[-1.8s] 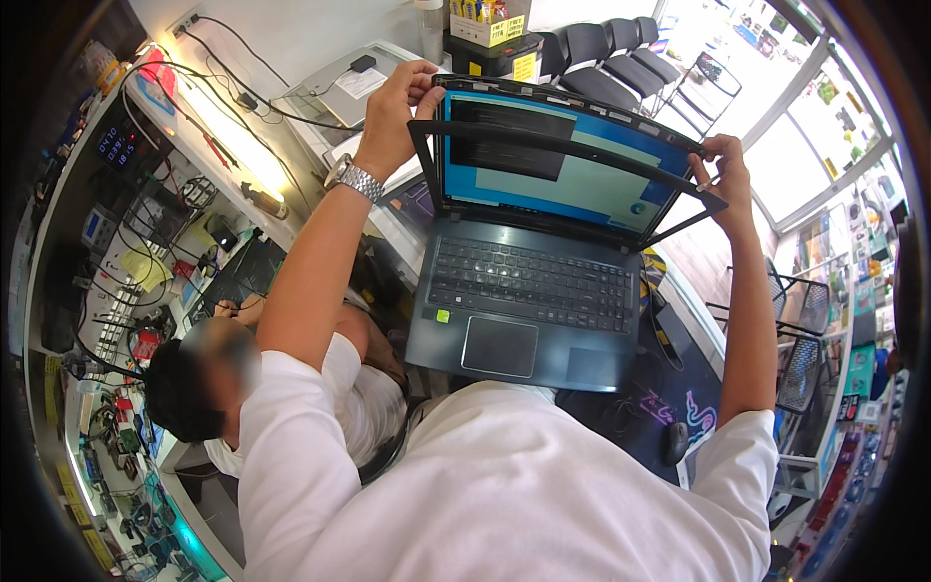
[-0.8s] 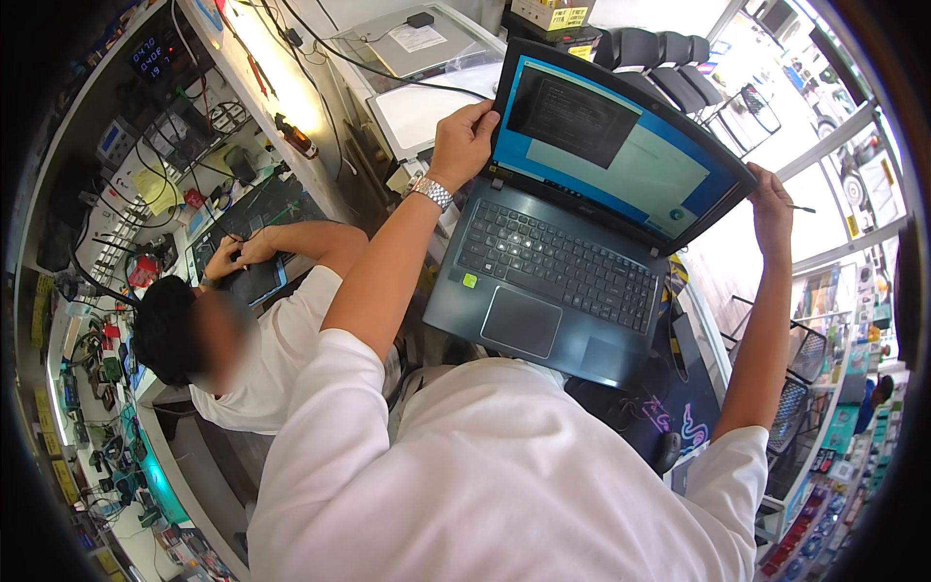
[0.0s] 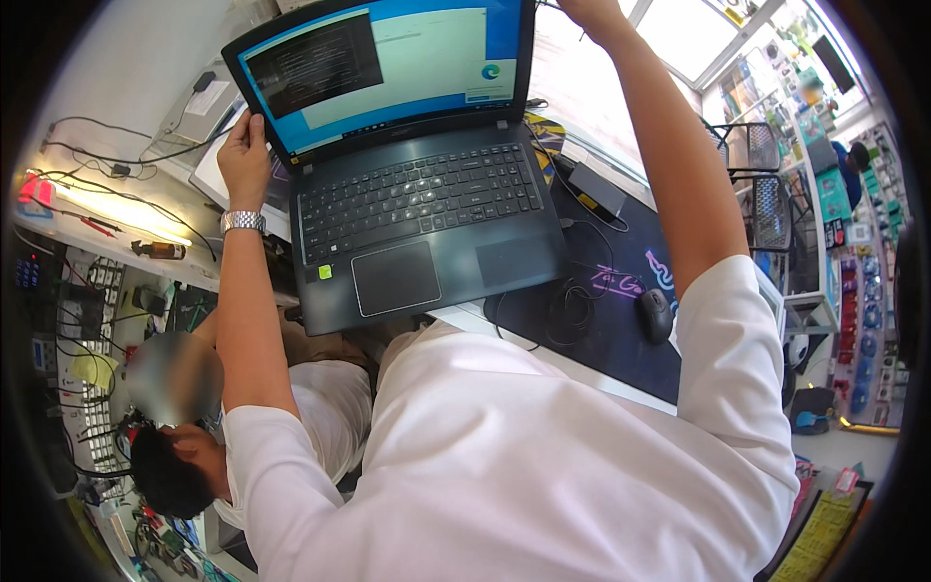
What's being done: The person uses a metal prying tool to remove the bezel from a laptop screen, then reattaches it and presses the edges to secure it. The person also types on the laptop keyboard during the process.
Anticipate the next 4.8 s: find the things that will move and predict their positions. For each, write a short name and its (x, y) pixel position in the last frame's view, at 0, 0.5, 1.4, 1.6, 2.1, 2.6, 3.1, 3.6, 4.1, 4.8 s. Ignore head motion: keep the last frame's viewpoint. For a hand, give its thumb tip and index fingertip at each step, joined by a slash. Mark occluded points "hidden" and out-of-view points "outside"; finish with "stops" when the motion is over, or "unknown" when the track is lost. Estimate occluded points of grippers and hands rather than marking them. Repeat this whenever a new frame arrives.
black screen bezel: (349, 3) outside outside outside (247, 81) outside outside outside outside (265, 112)
metal prying tool: (553, 7) (529, 4) (518, 62) (527, 64) (531, 77) (533, 74) (538, 74) (542, 81) (542, 60) outside
left hand: (258, 116)/(253, 110) (252, 116)/(247, 110) (274, 143)/(270, 128) (282, 147)/(273, 129) (285, 144)/(278, 128) (284, 137)/(285, 131) (269, 105)/(276, 107) (251, 83)/(262, 84) (244, 51)/(254, 54) (250, 41)/(253, 48)
right hand: outside (512, 15)/(518, 2) (514, 67)/(516, 47) (515, 71)/(520, 42) (522, 79)/(521, 46) (525, 79)/(523, 44) (528, 79)/(526, 44) (530, 86)/(528, 53) (521, 49)/(537, 29) outside

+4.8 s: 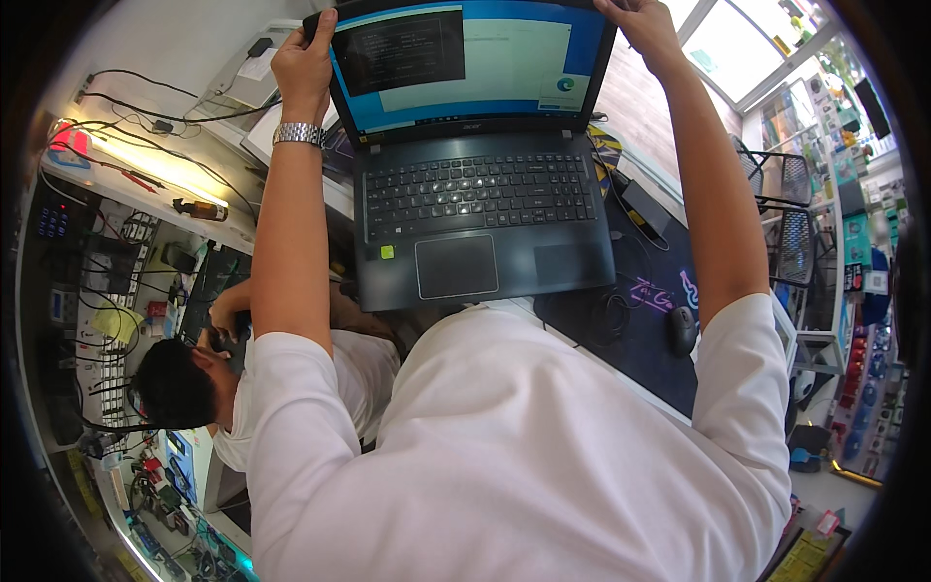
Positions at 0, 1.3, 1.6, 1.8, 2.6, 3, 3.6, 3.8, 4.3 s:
black screen bezel: (339, 87) (343, 103) outside outside outside outside outside outside outside
metal prying tool: (626, 6) hidden outside outside outside outside outside outside outside
left hand: (330, 15)/(329, 22) (303, 51)/(319, 49) (342, 96)/(351, 103) (351, 105)/(358, 102) (371, 126)/(367, 117) (368, 129)/(359, 117) (371, 138)/(361, 121) (374, 140)/(362, 124) (378, 146)/(371, 127)
right hand: (595, 2)/(598, 7) outside outside outside outside outside outside outside outside

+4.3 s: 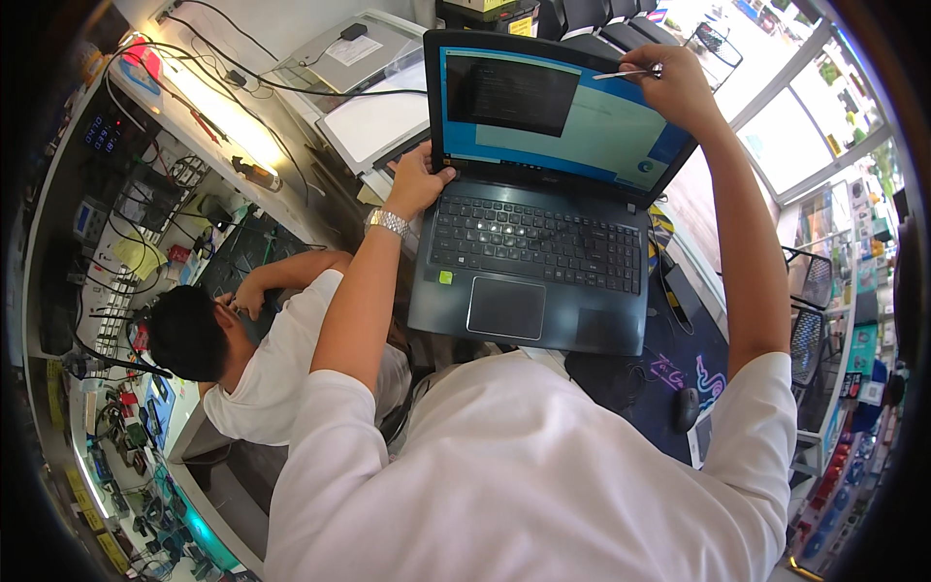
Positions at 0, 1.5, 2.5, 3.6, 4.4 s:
black laptop: (541, 198) (547, 188) (562, 188) (582, 194) (586, 196)
black screen bezel: (567, 52) (605, 69) (580, 57) (623, 70) (671, 94)
metal prying tool: (626, 73) (453, 43) (567, 65) (631, 72) (693, 108)
left hand: (455, 169)/(452, 149) (456, 36)/(453, 39) (549, 37)/(539, 32) (635, 70)/(629, 63) (669, 85)/(656, 77)
right hand: (636, 70)/(624, 61) (491, 46)/(495, 43) (599, 67)/(586, 53) (649, 75)/(644, 73) (691, 108)/(690, 98)

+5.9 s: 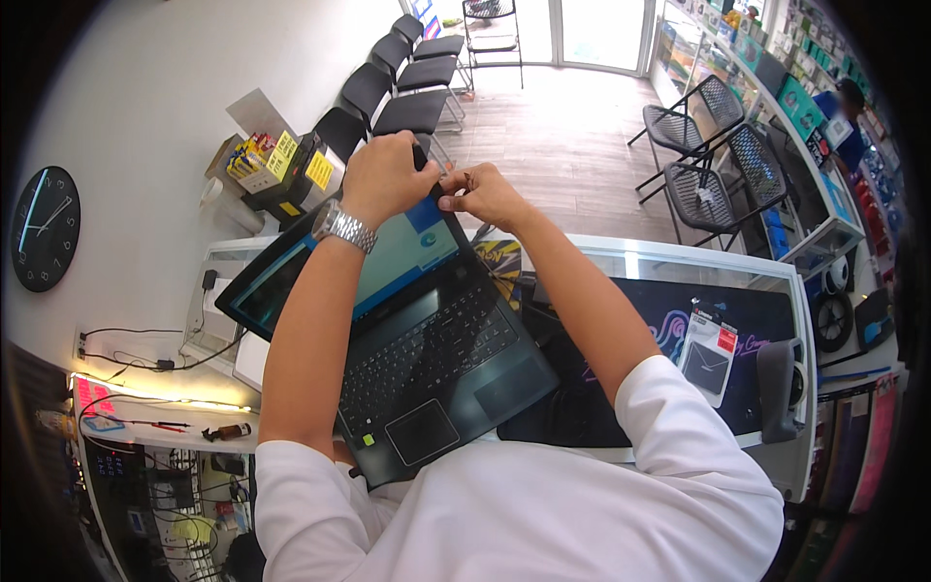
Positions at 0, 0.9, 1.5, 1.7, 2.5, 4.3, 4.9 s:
black laptop: (407, 313) (408, 318) (403, 321) (404, 317) (400, 303) (389, 332) (389, 332)
black screen bezel: (305, 227) (308, 219) (311, 214) (313, 206) (308, 207) (300, 225) (300, 225)
metal prying tool: (465, 183) (480, 241) (494, 242) (501, 233) (495, 223) (487, 352) (431, 375)
left hand: (431, 165)/(408, 154) (413, 173)/(380, 136) (315, 354)/(302, 340) (320, 350)/(313, 337) (289, 324)/(292, 320) (307, 368)/(305, 361) (306, 360)/(306, 353)
right hand: (439, 202)/(436, 192) (470, 259)/(464, 237) (482, 249)/(491, 239) (485, 243)/(494, 234) (489, 234)/(496, 223) (482, 320)/(471, 308) (426, 351)/(414, 336)

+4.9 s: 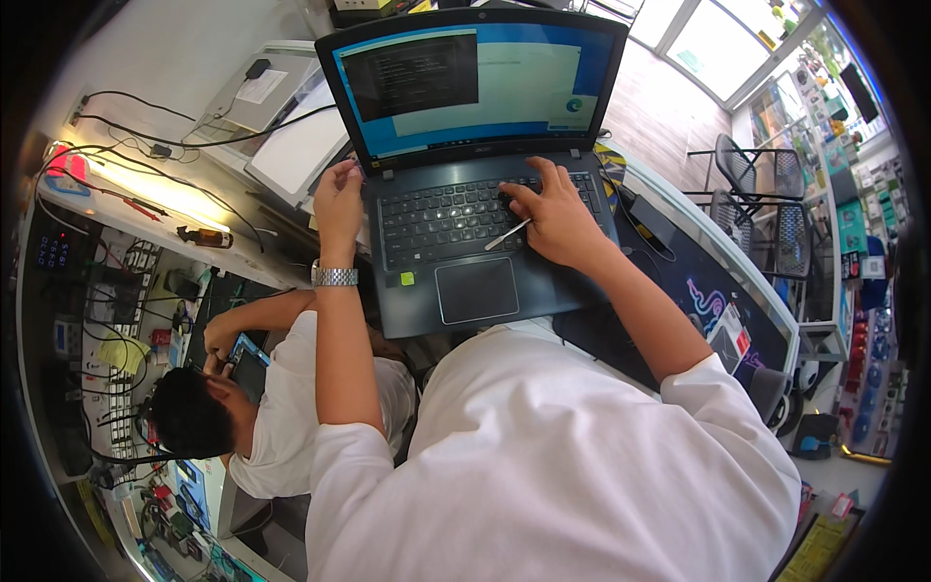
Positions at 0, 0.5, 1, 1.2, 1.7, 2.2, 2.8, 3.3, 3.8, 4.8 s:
metal prying tool: (508, 234) (498, 232) (523, 242) (530, 239) (526, 240) (528, 238) (562, 189) (638, 97) stops
left hand: (355, 170)/(354, 164) (359, 170)/(357, 164) (368, 183)/(365, 170) (377, 196)/(361, 165) (371, 186)/(350, 163) (341, 123)/(348, 116) (347, 110)/(345, 103) (343, 94)/(340, 92) (346, 106)/(347, 108) (350, 124)/(347, 123)
right hand: (517, 206)/(507, 187) (511, 205)/(498, 185) (535, 216)/(526, 203) (540, 214)/(531, 202) (538, 214)/(530, 203) (540, 214)/(531, 203) (569, 165)/(569, 145) (617, 91)/(612, 86) (623, 90)/(612, 84) (625, 91)/(613, 86)

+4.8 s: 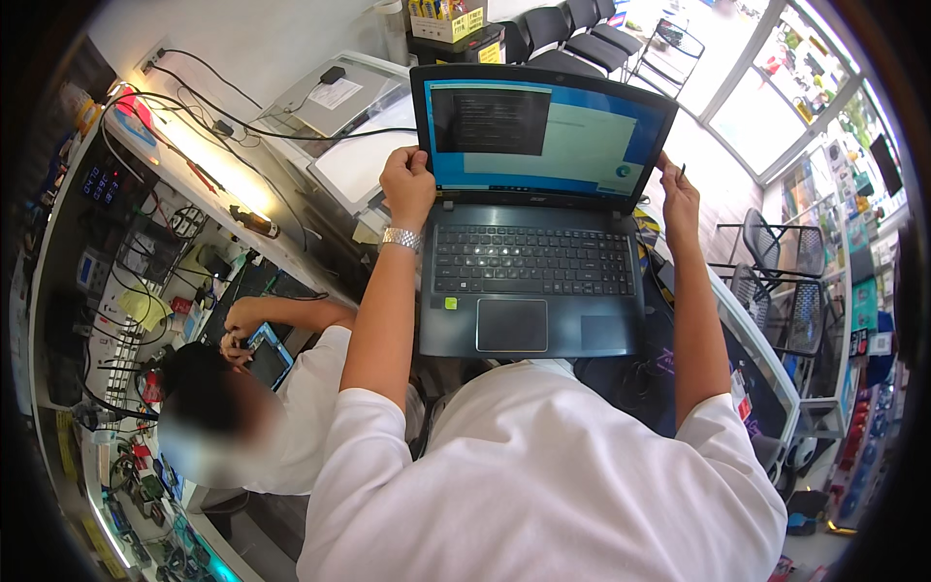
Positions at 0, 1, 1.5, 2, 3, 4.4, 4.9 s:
metal prying tool: (682, 172) (682, 172) (682, 172) (682, 172) (657, 196) (646, 212) (632, 223)
left hand: (420, 151)/(416, 149) (424, 169)/(421, 173) (425, 185)/(423, 179) (427, 188)/(425, 182) (428, 195)/(427, 183) (426, 197)/(425, 182) (422, 196)/(421, 188)

